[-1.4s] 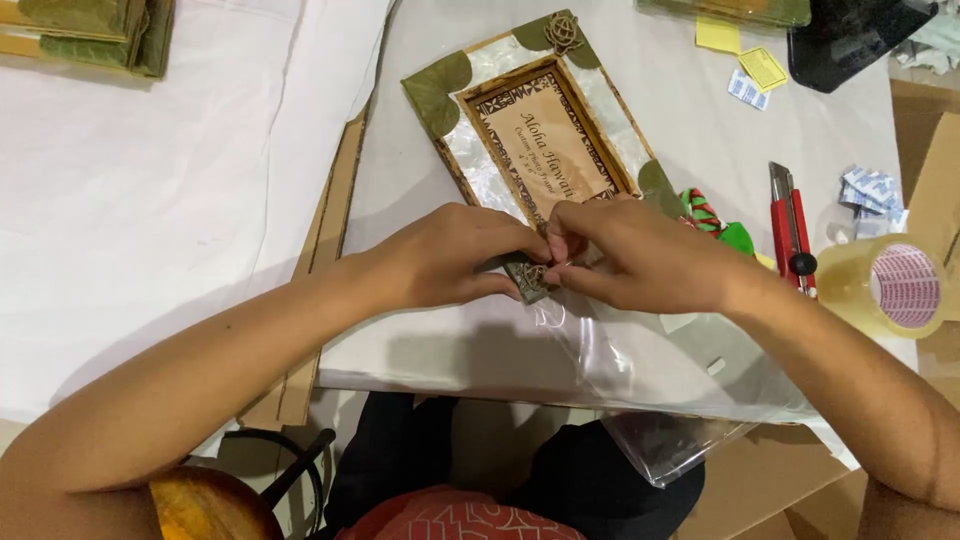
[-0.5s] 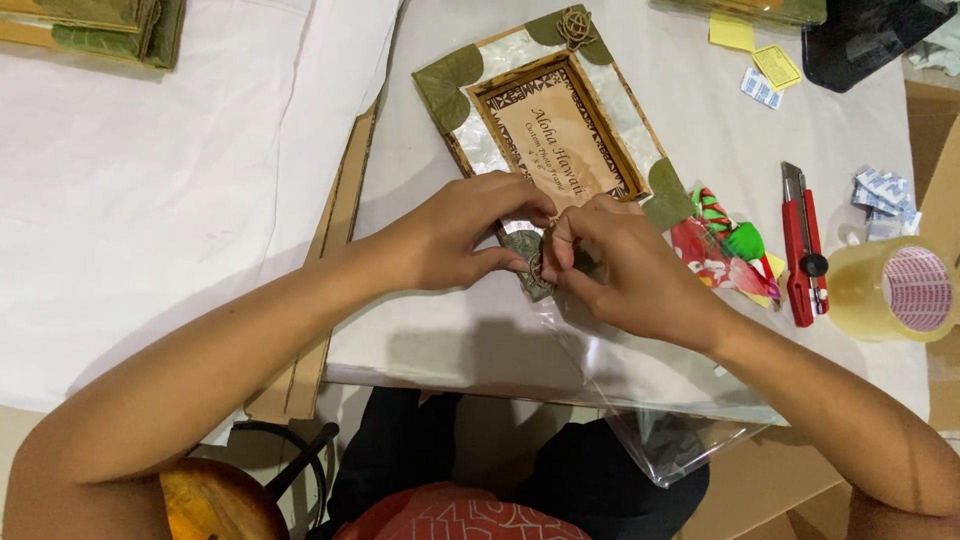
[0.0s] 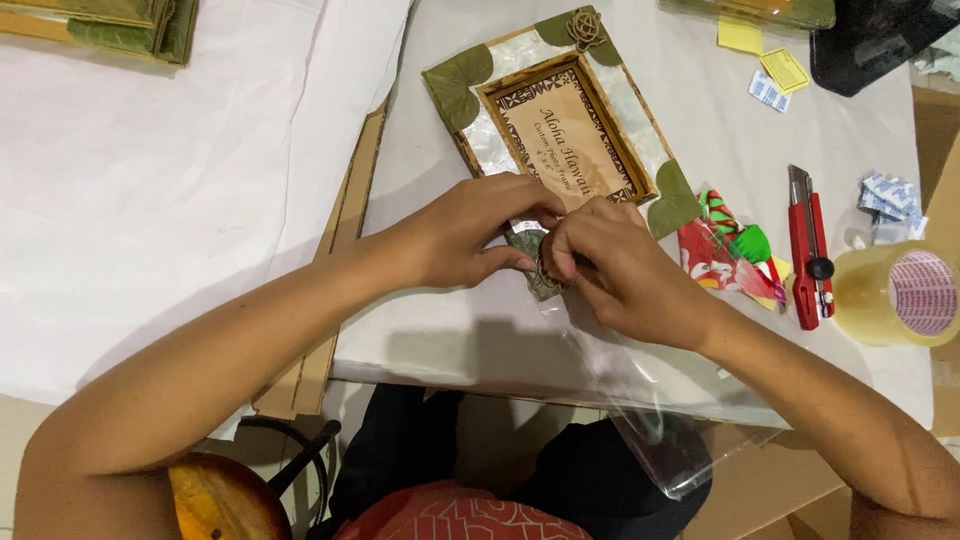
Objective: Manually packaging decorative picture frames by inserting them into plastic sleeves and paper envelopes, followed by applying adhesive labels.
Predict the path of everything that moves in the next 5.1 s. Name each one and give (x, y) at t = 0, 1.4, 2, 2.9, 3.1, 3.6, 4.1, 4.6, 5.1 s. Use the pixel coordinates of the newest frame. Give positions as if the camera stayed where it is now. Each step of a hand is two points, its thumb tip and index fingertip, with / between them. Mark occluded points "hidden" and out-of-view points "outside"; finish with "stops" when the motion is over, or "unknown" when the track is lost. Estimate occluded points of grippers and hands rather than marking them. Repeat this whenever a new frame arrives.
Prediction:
picture frame with green leaf corners: (561, 150) (560, 160) (556, 148) (548, 146) (552, 146) (548, 160) (590, 157) (469, 249) (472, 233)
clear plastic sleeve: (678, 364) (676, 368) (684, 343) (704, 323) (712, 317) (717, 303) (844, 302) (708, 158) (685, 140)
left hand: (537, 262)/(561, 215) (534, 287)/(560, 223) (544, 279)/(564, 221) (551, 272)/(562, 235) (547, 275)/(565, 237) (547, 270)/(564, 238) (601, 271)/(655, 285) (550, 297)/(560, 290) (591, 297)/(600, 250)
right hand: (564, 277)/(570, 277) (550, 273)/(581, 292) (541, 300)/(551, 286) (559, 286)/(571, 304) (613, 261)/(627, 252) (667, 176)/(674, 148) (749, 130)/(754, 92) (548, 138)/(531, 118) (640, 231)/(651, 232)

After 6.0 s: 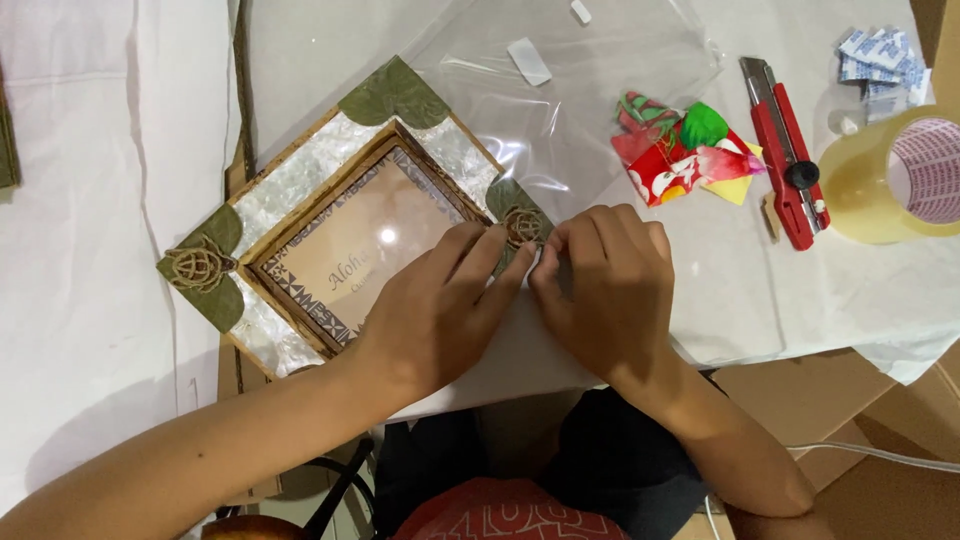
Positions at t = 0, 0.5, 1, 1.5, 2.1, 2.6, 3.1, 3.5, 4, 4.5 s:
picture frame with green leaf corners: (367, 252) (369, 244) (365, 253) (383, 243) (467, 111) (460, 111) (455, 199) (458, 204) (448, 221) (437, 242)
clear plastic sleeve: (555, 98) (560, 90) (535, 76) (547, 36) outside outside outside outside outside outside
left hand: (500, 265)/(532, 245) (500, 261)/(517, 237) (385, 102)/(347, 82) (337, 46)/(336, 78) outside outside (244, 26)/(302, 36) (285, 69)/(333, 79) (274, 105)/(288, 101) (258, 134)/(281, 112)
right hand: (547, 241)/(555, 246) (546, 247)/(552, 258) (562, 239)/(560, 238) (585, 209)/(597, 203) outside (623, 36)/outside (535, 128)/(515, 125) (513, 153)/(524, 120) (492, 178)/(549, 34) (479, 196)/(512, 67)

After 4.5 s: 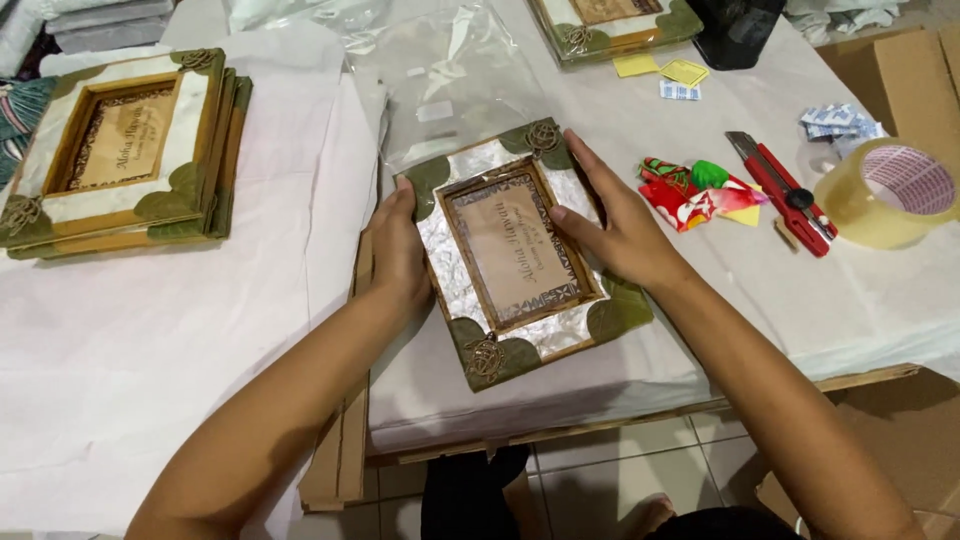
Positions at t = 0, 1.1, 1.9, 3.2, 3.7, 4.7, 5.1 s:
picture frame with green leaf corners: (522, 251) (513, 245) (502, 232) stops
clear plastic sleeve: (454, 98) (464, 116) (447, 117) (461, 96) (469, 94) (465, 121) (459, 126)
left hand: (420, 164)/(418, 174) (413, 183)/(438, 192) (408, 172)/(404, 176) (410, 164)/(411, 173) (406, 179)/(412, 180) (429, 178)/(384, 174) (478, 255)/(403, 181)
right hand: (552, 212)/(568, 130) (587, 348)/(556, 200) (566, 338)/(550, 185) (554, 248)/(560, 151) (615, 352)/(551, 176) (584, 324)/(544, 185) (583, 330)/(541, 179)

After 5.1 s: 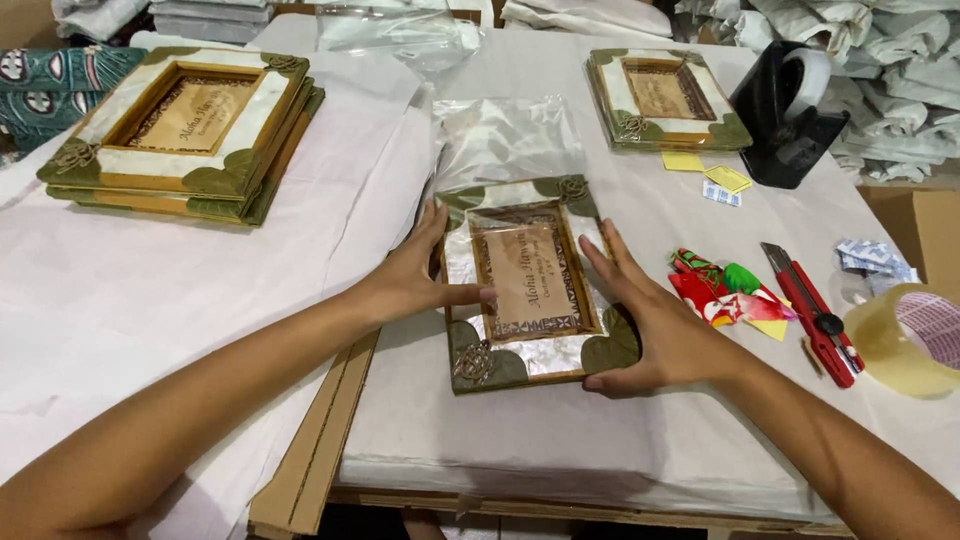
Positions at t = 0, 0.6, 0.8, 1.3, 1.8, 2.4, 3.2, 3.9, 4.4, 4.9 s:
picture frame with green leaf corners: (533, 278) (529, 272) (528, 269) (529, 260) (531, 260) (534, 255) (539, 244) stops
clear plastic sleeve: (510, 168) (508, 176) (509, 177) (515, 185) (519, 191) (522, 197) (529, 202) (530, 205) (531, 207) (534, 212)
left hand: (499, 293)/(442, 208) (481, 401)/(469, 234) (477, 393)/(473, 232) (474, 373)/(469, 223) (474, 377)/(464, 238) (464, 365)/(455, 238) (470, 344)/(461, 244) (478, 342)/(465, 245) (480, 338)/(457, 229) (481, 332)/(462, 251)
right hand: (585, 395)/(575, 236) (580, 385)/(576, 232) (585, 380)/(583, 233) (579, 369)/(586, 230) (587, 372)/(596, 224) (589, 359)/(602, 219) (590, 350)/(613, 223) (590, 346)/(622, 224) (591, 344)/(628, 211) (590, 338)/(625, 227)

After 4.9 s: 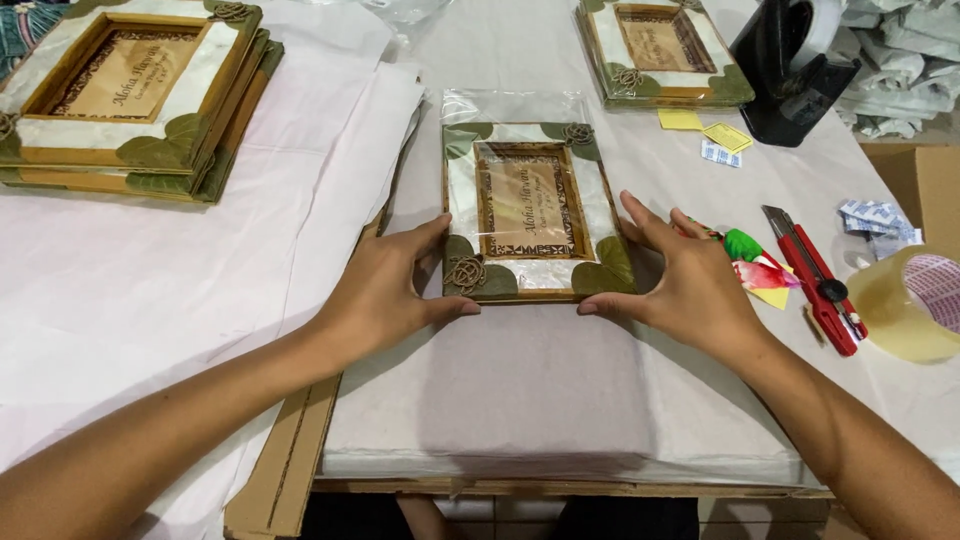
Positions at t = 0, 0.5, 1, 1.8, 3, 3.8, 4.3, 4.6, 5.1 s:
picture frame with green leaf corners: (531, 206) (533, 204) (534, 202) (534, 200) (534, 198) (534, 198) (534, 192) (551, 127) (632, 171)
clear plastic sleeve: (525, 179) (528, 181) (531, 184) (531, 188) (533, 194) (534, 198) (534, 192) (553, 131) (632, 171)
left hand: (470, 313)/(447, 224) (468, 307)/(445, 207) (476, 304)/(452, 204) (472, 303)/(452, 215) (468, 301)/(450, 226) (471, 285)/(469, 236) (469, 270)/(473, 236) (604, 194)/(608, 168) (711, 258)/(765, 221)
right hand: (587, 314)/(624, 192) (588, 313)/(623, 185) (585, 310)/(625, 175) (578, 314)/(632, 174) (591, 302)/(629, 193) (591, 291)/(612, 215) (583, 287)/(594, 239) (609, 273)/(607, 237) (644, 288)/(637, 278)

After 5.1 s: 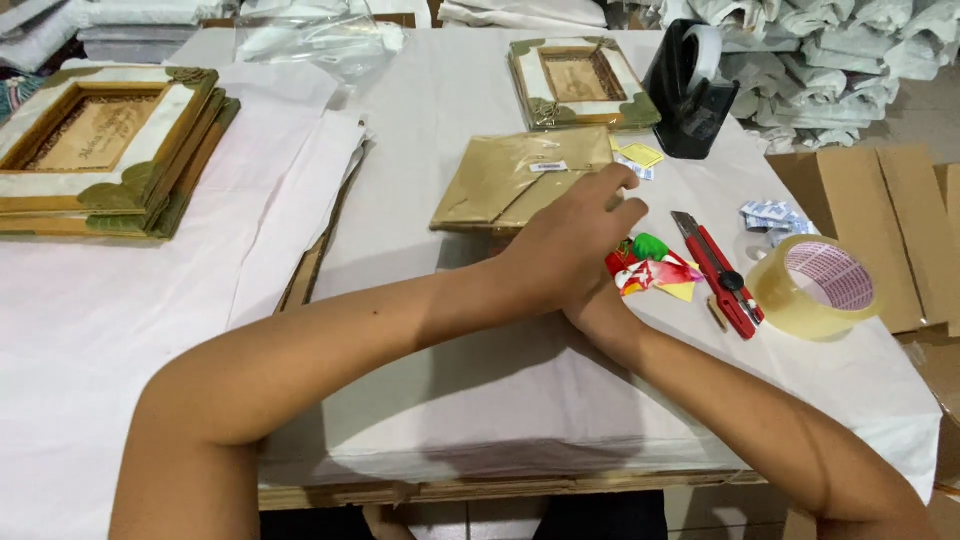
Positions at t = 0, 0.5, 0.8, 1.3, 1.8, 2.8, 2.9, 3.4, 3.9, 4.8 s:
picture frame with green leaf corners: (528, 180) (509, 192) (490, 202) (486, 203) (473, 210) (454, 219) (454, 219) (454, 219) (454, 219) (446, 222)
clear plastic sleeve: (528, 180) (509, 192) (490, 202) (486, 203) (473, 210) (454, 219) (454, 219) (454, 219) (454, 219) (446, 222)
yellow printed label: (642, 154) (642, 154) (642, 154) (642, 154) (642, 154) (642, 154) (632, 150) (591, 165) (585, 170) (442, 286)
blue and white silica gel packet: (639, 171) (639, 171) (639, 171) (639, 171) (639, 171) hidden hidden (605, 177) (589, 202) (549, 206)
left hand: (605, 250)/(640, 213) (466, 268)/(485, 221) (460, 276)/(472, 258) (457, 278)/(467, 267) (450, 286)/(454, 278) (454, 295)/(463, 282) (455, 296)/(464, 281) (447, 281)/(445, 281) (448, 281)/(443, 282) (435, 281)/(427, 284)
right hand: (547, 281)/(540, 272) (507, 266)/(485, 286) (483, 365)/(459, 384) (505, 283)/(487, 253) (510, 270)/(504, 236) (605, 163)/(620, 140) (603, 178)/(615, 160) (613, 160)/(607, 154) (576, 177)/(591, 171) (449, 313)/(445, 304)

